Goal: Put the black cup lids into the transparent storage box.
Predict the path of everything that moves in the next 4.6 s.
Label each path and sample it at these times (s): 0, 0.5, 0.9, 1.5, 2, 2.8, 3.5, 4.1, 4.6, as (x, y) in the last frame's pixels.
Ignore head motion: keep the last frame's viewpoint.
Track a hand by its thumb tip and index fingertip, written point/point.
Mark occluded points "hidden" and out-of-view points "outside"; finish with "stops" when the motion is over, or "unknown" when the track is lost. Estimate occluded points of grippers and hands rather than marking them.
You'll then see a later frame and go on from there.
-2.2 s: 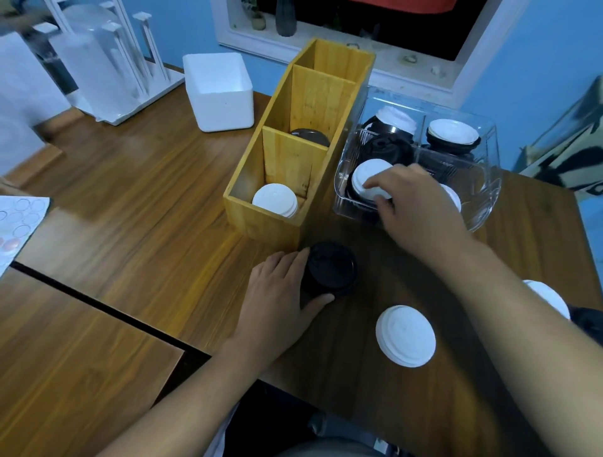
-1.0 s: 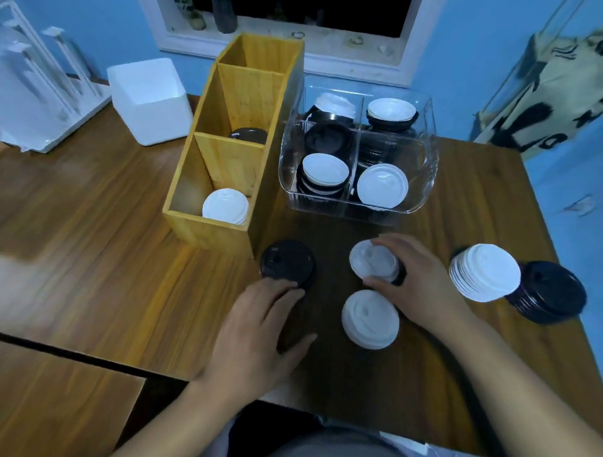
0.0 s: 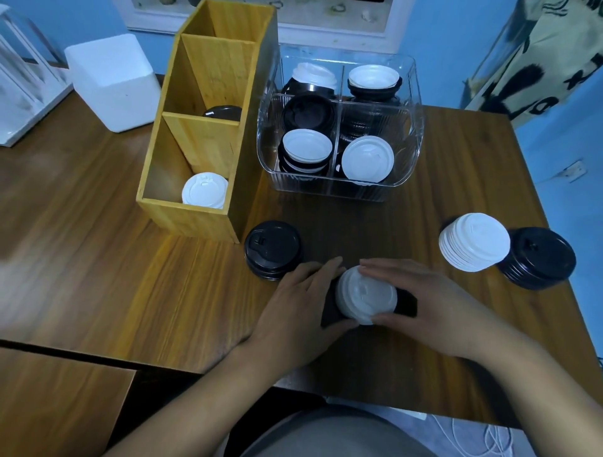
white cup lid: (369, 292) (364, 292) (363, 290) (352, 277) (329, 260) stops
short stack of white lids: (362, 298) (363, 297) (363, 295) (352, 282) (337, 256) stops
white cup lid: (367, 159) (367, 159) (367, 159) (367, 159) (367, 159) (365, 168) (375, 318) (375, 321) (283, 283)
stack of black lids: (273, 250) (273, 250) (273, 250) (273, 250) (273, 250) (273, 250) (276, 276) (289, 286) (265, 291)
left hand: (356, 322)/(339, 257) (360, 320)/(344, 271) (361, 317)/(342, 269) (333, 322)/(327, 268) (279, 296)/(271, 257) (281, 296)/(276, 257) (288, 302)/(260, 250) (296, 321)/(271, 251) (299, 323)/(271, 248)
right hand: (373, 319)/(359, 266) (355, 323)/(356, 274) (351, 321)/(359, 271) (336, 304)/(348, 252) (345, 213)/(349, 191) (360, 182)/(355, 155) (383, 297)/(399, 295) (370, 353)/(357, 296) (271, 309)/(272, 256)

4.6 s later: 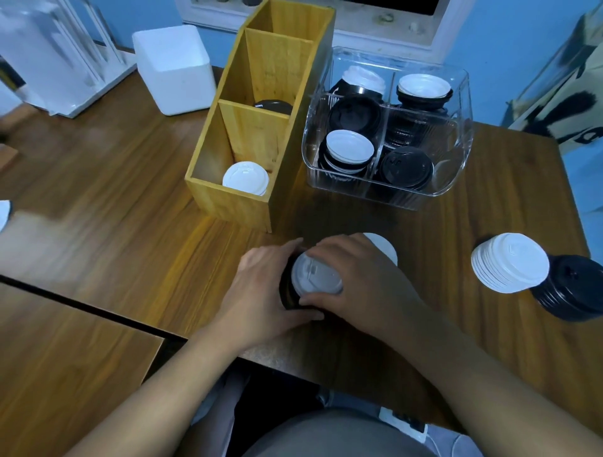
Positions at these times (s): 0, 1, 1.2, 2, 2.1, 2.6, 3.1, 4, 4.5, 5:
white cup lid: (316, 275) (371, 258) (375, 256) (385, 252) (385, 252) (385, 252) (385, 252) (385, 252) hidden hidden
white cup lid: (350, 147) (350, 147) (350, 147) (338, 141) (337, 139) (381, 167) (409, 309) (405, 319) (396, 249) (393, 250)
stack of black lids: (292, 283) (308, 251) (316, 222) stops
left hand: (324, 317)/(304, 241) (309, 287)/(299, 244) (312, 280)/(305, 242) (316, 262)/(310, 229) (315, 261)/(309, 228) (312, 264)/(309, 225) (316, 270)/(317, 236) (319, 272)/(323, 234) (368, 286)/(372, 222) (378, 279)/(369, 221)
right hand: (300, 298)/(305, 248) (356, 279)/(361, 235) (360, 275)/(364, 231) (339, 152)/(349, 153) (339, 151)/(349, 156) (408, 174)/(398, 182) (441, 301)/(432, 290) (391, 353)/(413, 291) (402, 278)/(397, 218) (380, 273)/(390, 220)

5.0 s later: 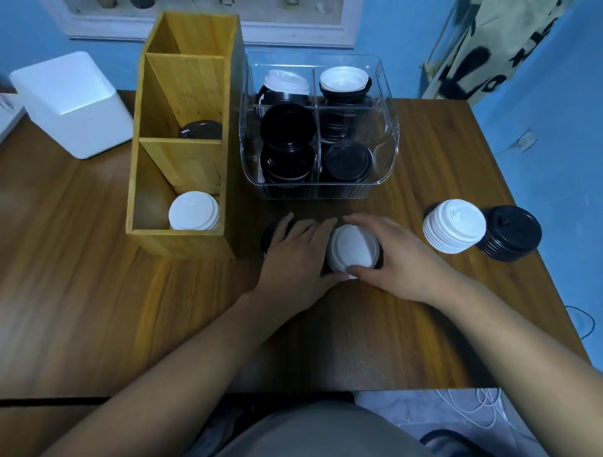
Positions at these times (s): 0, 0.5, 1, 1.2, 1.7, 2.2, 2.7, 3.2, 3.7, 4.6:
short stack of white lids: (352, 252) (352, 253) (352, 252) (361, 248) (378, 240) stops
white cup lid: (355, 247) (354, 249) (354, 248) (363, 244) (380, 237) stops
stack of black lids: (271, 237) (271, 237) (271, 237) (271, 237) (271, 237) (283, 237) (279, 238) (285, 244) (288, 256) (281, 255)
black cup lid: (287, 126) (287, 126) (287, 126) (287, 126) (287, 126) (280, 126) (283, 130) (343, 288) (336, 296) (300, 245)
left hand: (349, 274)/(327, 222) (349, 274)/(325, 220) (350, 272)/(333, 225) (340, 273)/(327, 218) (298, 261)/(280, 220) (300, 260)/(271, 212) (299, 260)/(268, 213) (300, 264)/(271, 217) (299, 274)/(276, 225) (301, 279)/(277, 220)
right hand: (349, 270)/(346, 218) (352, 269)/(339, 223) (350, 272)/(344, 208) (360, 266)/(352, 208) (368, 234)/(358, 199) (296, 124)/(285, 96) (306, 127)/(296, 112) (372, 299)/(358, 285) (355, 327)/(324, 280) (278, 270)/(299, 217)

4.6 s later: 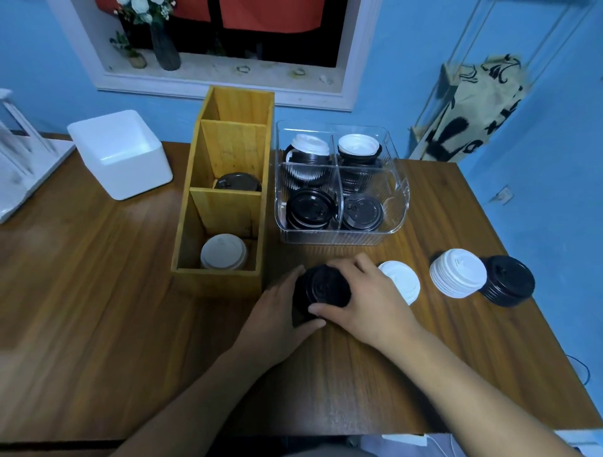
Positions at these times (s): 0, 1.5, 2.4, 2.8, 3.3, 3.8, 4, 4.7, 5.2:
stack of black lids: (320, 295) (308, 286) (303, 288) (303, 291) (302, 289) (303, 299) (299, 300) (296, 293) (303, 291)
few nested black lids: (310, 208) (301, 207) (310, 198) (307, 203) (328, 203) (335, 285) (333, 290) (326, 291) (329, 291)
right hand: (309, 309)/(325, 261) (301, 223)/(285, 186) (306, 221)/(294, 172) (306, 229)/(289, 178) (316, 231)/(314, 178) (321, 311)/(338, 273) (323, 317)/(325, 266) (314, 308)/(316, 263) (320, 253)/(317, 232)

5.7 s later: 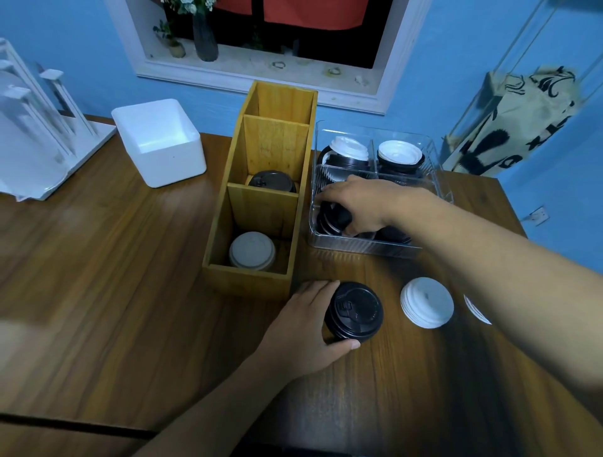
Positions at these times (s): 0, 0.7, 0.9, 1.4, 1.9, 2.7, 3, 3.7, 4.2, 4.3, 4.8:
few nested black lids: (334, 217) (378, 292) (369, 308) (361, 311) (362, 303) (360, 312) (359, 313) (351, 300) (351, 300) (353, 302) (353, 308)
few nested black lids: (393, 234) (393, 234) (393, 234) (393, 234) (393, 234) (393, 234) (393, 234) (393, 234) (395, 221) (401, 218) (392, 285)
left hand: (359, 339)/(337, 274) (359, 342)/(343, 283) (360, 346)/(339, 282) (360, 344)/(341, 281) (359, 346)/(336, 270) (357, 346)/(339, 277) (359, 348)/(345, 283) (352, 326)/(331, 267) (355, 331)/(336, 272) (356, 332)/(338, 275) (360, 333)/(341, 274)
right hand: (346, 231)/(316, 193) (364, 313)/(390, 275) (359, 331)/(386, 298) (348, 346)/(355, 275) (354, 319)/(356, 275) (354, 338)/(346, 282) (353, 333)/(346, 282) (407, 218)/(398, 199) (388, 242)/(387, 208) (392, 238)/(390, 194) (388, 314)/(376, 247)

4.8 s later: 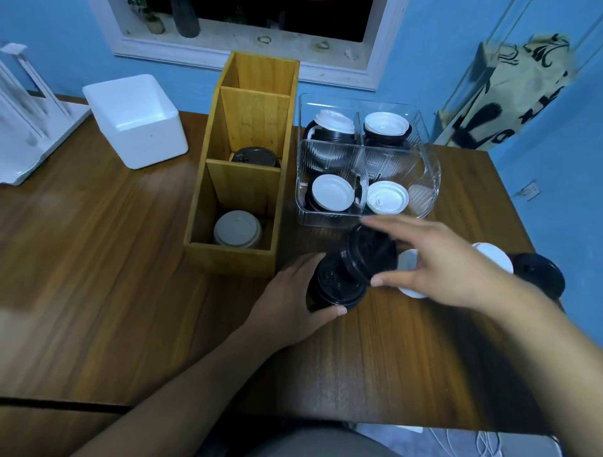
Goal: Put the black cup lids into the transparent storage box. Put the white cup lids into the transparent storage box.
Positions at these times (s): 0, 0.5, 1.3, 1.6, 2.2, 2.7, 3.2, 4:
stack of black lids: (334, 287) (332, 288) (338, 289) (353, 300) (521, 337) (564, 335) hidden hidden
few nested black lids: (369, 252) (344, 273) (343, 277) (356, 291) (524, 330) (564, 330) hidden hidden
few nested white lids: (387, 198) (387, 198) (387, 198) (387, 198) (387, 198) (387, 198) (377, 198) (368, 197)
left hand: (346, 306)/(327, 250) (346, 310)/(324, 246) (342, 316)/(327, 252) (358, 329)/(342, 263) (413, 346)/(395, 296) (411, 339)/(392, 293) (351, 198)/(343, 174) (344, 210)/(335, 170)
right hand: (371, 284)/(359, 219) (345, 300)/(330, 244) (339, 306)/(326, 249) (347, 332)/(340, 256) (509, 364)/(505, 290) (519, 338)/(515, 273) (396, 201)/(386, 184) (377, 213)/(376, 182)

